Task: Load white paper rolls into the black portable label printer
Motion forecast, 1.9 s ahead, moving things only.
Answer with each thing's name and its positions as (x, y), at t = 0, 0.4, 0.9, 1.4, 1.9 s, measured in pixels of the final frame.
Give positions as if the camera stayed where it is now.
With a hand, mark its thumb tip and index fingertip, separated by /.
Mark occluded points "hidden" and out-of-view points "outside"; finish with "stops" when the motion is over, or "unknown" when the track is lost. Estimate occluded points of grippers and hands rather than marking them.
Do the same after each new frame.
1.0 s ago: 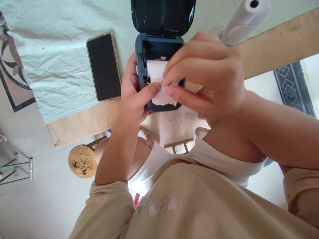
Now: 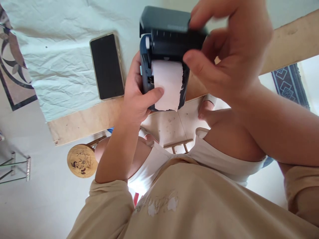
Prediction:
black portable label printer: (165, 60) (166, 71) (166, 74) (165, 72) (168, 70)
thin white paper roll with wide core: (167, 74) (167, 101) (166, 102) (165, 100) (168, 101)
left hand: (156, 89)/(152, 52) (157, 78)/(156, 55) (155, 75)/(161, 65) unknown
right hand: (184, 57)/(176, 42) (173, 87)/(169, 42) (172, 92)/(168, 42) (173, 89)/(167, 42) unknown

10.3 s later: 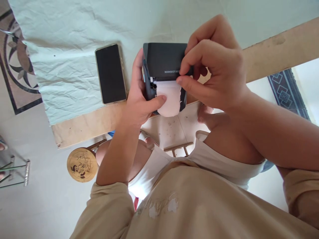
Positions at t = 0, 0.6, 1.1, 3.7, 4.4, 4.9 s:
black portable label printer: (165, 74) (165, 75) (166, 80) (163, 84) (161, 78) (162, 77)
white paper roll with narrow core: (168, 96) (169, 100) (166, 106) (173, 82) hidden hidden
left hand: (165, 103)/(144, 49) (166, 105)/(143, 49) (143, 74)/(158, 61) (155, 81)/(164, 69) (133, 60)/(155, 58) (131, 62)/(152, 60)
right hand: (181, 75)/(180, 76) (180, 83)/(181, 84) (170, 92)/(171, 54) (174, 92)/(167, 64) unknown

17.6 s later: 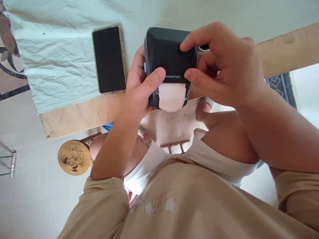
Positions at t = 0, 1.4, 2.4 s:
white paper roll with narrow core: (172, 96) (169, 94) (177, 73)
left hand: (162, 63)/(163, 49) (143, 46)/(161, 50) (162, 61)/(171, 56)
right hand: (187, 77)/(179, 54) (188, 82)/(183, 36) (186, 84)/(175, 55)

